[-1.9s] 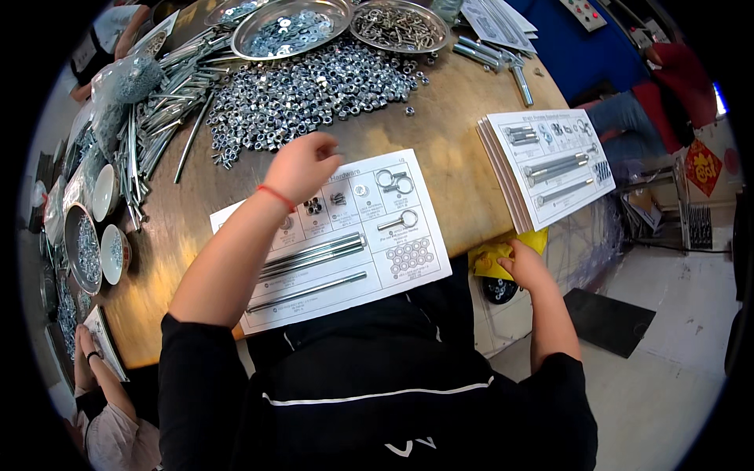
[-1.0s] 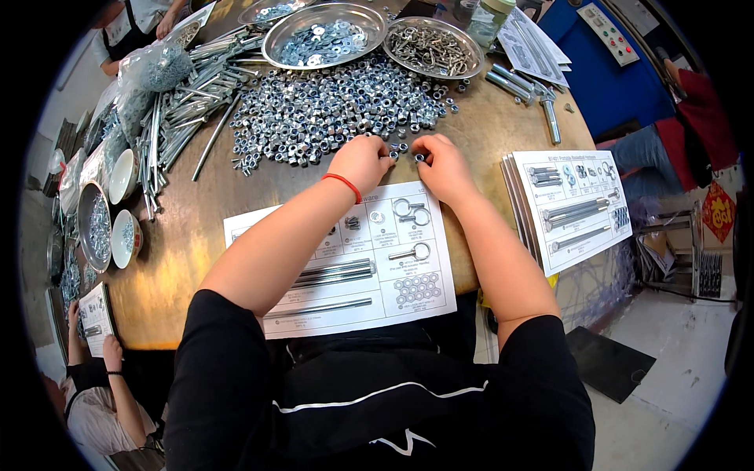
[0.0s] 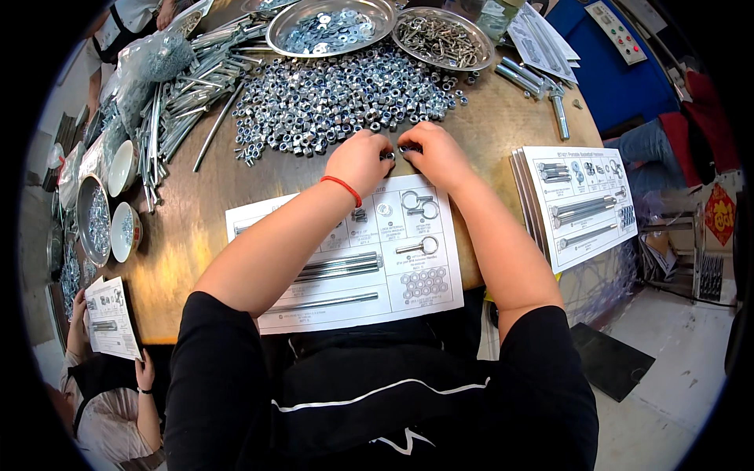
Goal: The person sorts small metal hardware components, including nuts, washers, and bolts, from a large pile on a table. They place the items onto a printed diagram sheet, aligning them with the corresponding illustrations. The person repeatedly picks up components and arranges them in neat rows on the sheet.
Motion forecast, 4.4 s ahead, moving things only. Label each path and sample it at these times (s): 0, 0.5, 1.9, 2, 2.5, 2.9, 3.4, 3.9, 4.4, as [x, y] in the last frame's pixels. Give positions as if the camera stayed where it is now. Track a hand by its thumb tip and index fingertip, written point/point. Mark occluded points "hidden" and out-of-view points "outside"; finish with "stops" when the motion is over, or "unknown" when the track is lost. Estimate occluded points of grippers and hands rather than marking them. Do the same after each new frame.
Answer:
bunch of steel lock nuts: [396, 151] [426, 273] [427, 273] [425, 271] [429, 271] [423, 274] stops
left hand: [388, 162]/[384, 152] [406, 283]/[408, 271] [413, 282]/[413, 267] [414, 281]/[413, 268] [414, 282]/[413, 271] [375, 159]/[358, 137] [386, 158]/[378, 154] [399, 144]/[386, 142] [386, 160]/[380, 150]
right hand: [406, 154]/[402, 144] [437, 277]/[431, 267] [440, 281]/[440, 268] [438, 279]/[435, 266] [436, 280]/[434, 265] [442, 155]/[450, 138] [413, 156]/[413, 147] [411, 138]/[416, 135] [420, 158]/[421, 147]

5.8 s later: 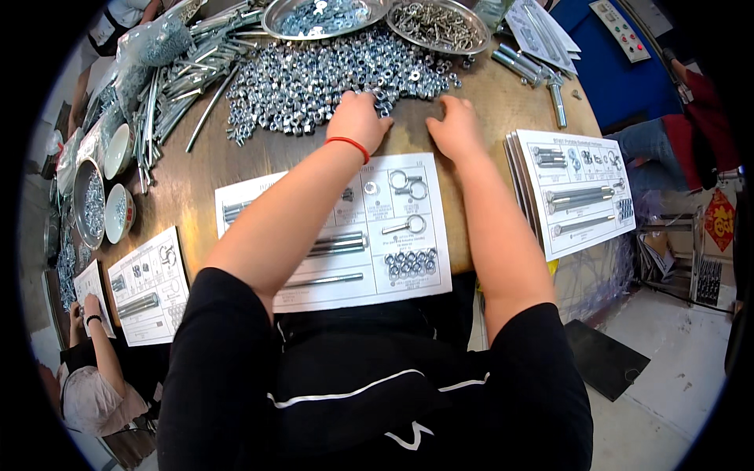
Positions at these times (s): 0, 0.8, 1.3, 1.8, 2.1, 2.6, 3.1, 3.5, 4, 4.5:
bunch of steel lock nuts: hidden [407, 126] [409, 132] [400, 135] [338, 166] [361, 228] [414, 284] [413, 271] stops
left hand: [387, 120]/[369, 106] [398, 137]/[395, 126] [393, 142]/[393, 130] [378, 143]/[374, 135] [338, 175]/[332, 164] [362, 242]/[358, 225] [399, 293]/[398, 278] [403, 285]/[392, 262] [392, 287]/[379, 270] [242, 266]/[223, 246]
right hand: [431, 120]/[441, 104] [414, 128]/[418, 123] [423, 138]/[421, 123] [430, 135]/[433, 127] [408, 135]/[405, 122] [420, 137]/[420, 125] [425, 288]/[427, 275] [420, 281]/[439, 268] [424, 278]/[439, 258] [427, 263]/[446, 235]

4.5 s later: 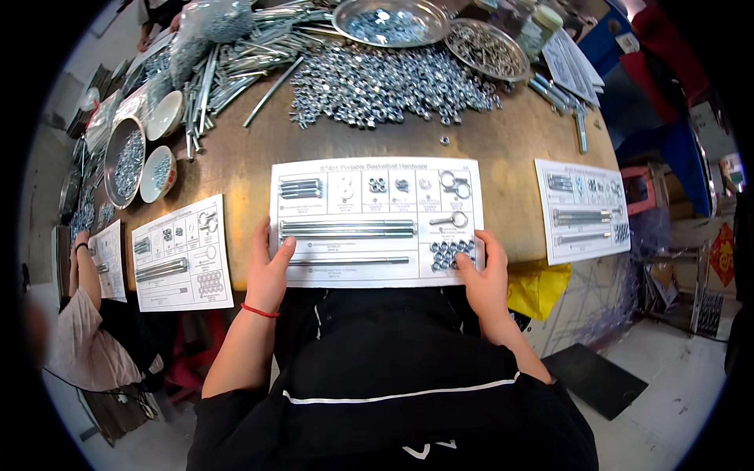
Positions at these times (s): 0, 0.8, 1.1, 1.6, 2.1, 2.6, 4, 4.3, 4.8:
printed hardware diagram sheet: [376, 224] [432, 212] [521, 215] [581, 210] [573, 216] [618, 195] [591, 208] stops
printed hardware diagram sheet: [181, 256] [181, 256] [181, 256] [181, 256] [181, 256] [181, 256] [321, 223] [355, 217] [371, 194]
left hand: [289, 239]/[269, 219] [294, 199]/[324, 185] [426, 179]/[445, 177] [544, 195]/[550, 197] [551, 213]/[540, 208] [609, 187]/[610, 188] [220, 309]/[219, 315] [261, 284]/[255, 290] [280, 215]/[270, 228]
right hand: [461, 257]/[480, 234] [534, 245]/[543, 228] [597, 239]/[603, 233] [636, 215]/[638, 215] [636, 235]/[635, 242] [663, 226]/[661, 225] [418, 151]/[423, 139] [466, 162]/[474, 154] [465, 93]/[474, 81]

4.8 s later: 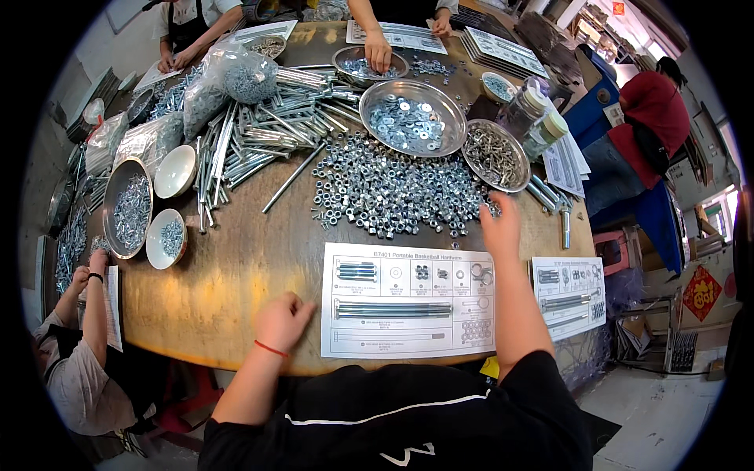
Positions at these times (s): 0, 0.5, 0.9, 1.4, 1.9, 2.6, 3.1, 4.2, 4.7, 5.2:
long steel bolt: [293, 177] [293, 177] [293, 177] [293, 177] [293, 177] [293, 177] [293, 177] [293, 177] [308, 166] [416, 249]
small stack of flat washers: hidden [399, 134] [410, 125] [381, 303] [423, 347] [408, 263] stops
small stack of flat washers: hidden hidden hidden hidden [421, 347] [383, 325] [412, 331] [408, 274] stops
left hand: [311, 305]/[298, 314] [302, 285]/[296, 295] [303, 282]/[297, 294] [368, 263]/[398, 263] [425, 360]/[427, 345] [389, 336]/[391, 324] [413, 343]/[416, 328] [388, 304]/[397, 312] [292, 200]/[280, 201] [373, 330]/[365, 319]
right hand: [482, 207]/[490, 196] [397, 142]/[401, 136] [406, 127]/[415, 124] [385, 313]/[384, 303] [432, 356]/[426, 342] [406, 269]/[414, 260] [418, 338]/[408, 324] [390, 313]/[388, 301] [446, 167]/[447, 158] [404, 303]/[398, 293]

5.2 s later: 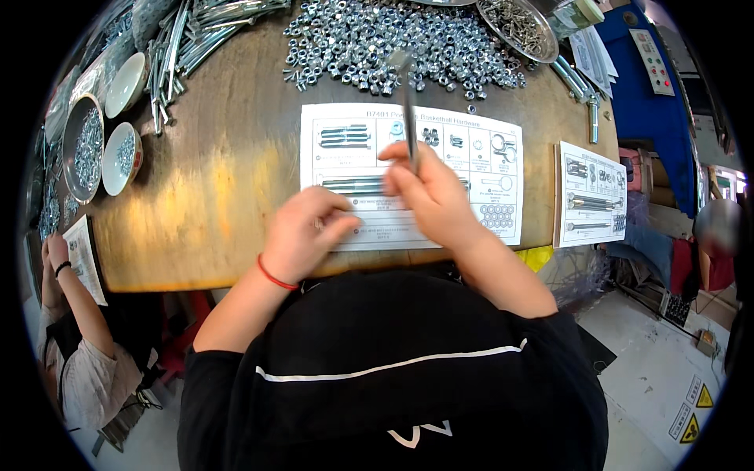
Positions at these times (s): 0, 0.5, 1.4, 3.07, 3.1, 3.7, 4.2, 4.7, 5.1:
printed hardware diagram sheet: [411, 178] [411, 178] [411, 178] [416, 177] [416, 177] [402, 198] stops
long steel bolt: [409, 115] [397, 225] [413, 239] stops
metal pin with pull ring: hidden hidden [540, 41] [485, 204] stops
left hand: [348, 219]/[337, 205] [323, 226]/[316, 217] [276, 194]/[274, 192] [322, 188]/[303, 161] [322, 185]/[304, 159] [328, 186]/[320, 156] [450, 98]/[444, 93] [459, 110]/[464, 94] [454, 112]/[452, 102]
right hand: [388, 180]/[379, 167] [450, 230]/[454, 214] [539, 53]/[540, 51] [506, 199]/[518, 183] [503, 200]/[515, 184] [499, 182]/[508, 163] [485, 99]/[487, 93] [485, 102]/[481, 96] [467, 118]/[466, 105]

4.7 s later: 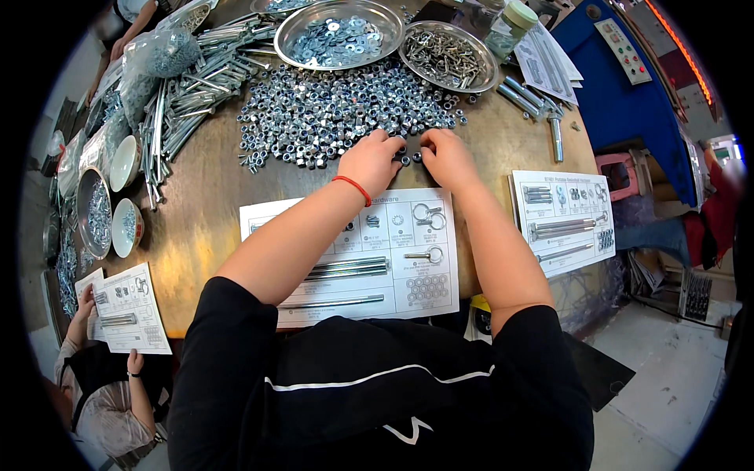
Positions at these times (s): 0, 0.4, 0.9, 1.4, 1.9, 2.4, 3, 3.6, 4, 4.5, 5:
bunch of steel lock nuts: [410, 158] [400, 162] [421, 259] [429, 280] stops
bunch of steel lock nuts: hidden hidden hidden hidden [393, 157] [393, 157] [394, 159] [435, 292] [428, 289] stops
bunch of steel lock nuts: hidden hidden hidden hidden hidden hidden hidden hidden hidden [396, 144] [390, 159]
left hand: [397, 165]/[401, 147] [392, 168]/[391, 158] [407, 282]/[407, 270] [380, 223]/[369, 200] [386, 169]/[375, 165] [382, 167]/[377, 149] [381, 173]/[375, 164] [419, 301]/[423, 283] [415, 280]/[411, 246] [388, 152]/[382, 148] [374, 169]/[373, 159]
right hand: [426, 150]/[423, 144] [407, 171]/[405, 158] [437, 246]/[437, 233] [448, 243]/[449, 223] [400, 162]/[398, 149] [401, 167]/[405, 161] [401, 165]/[405, 155] [439, 298]/[443, 281] [447, 279]/[452, 250] [404, 150]/[406, 140] [396, 156]/[399, 144]

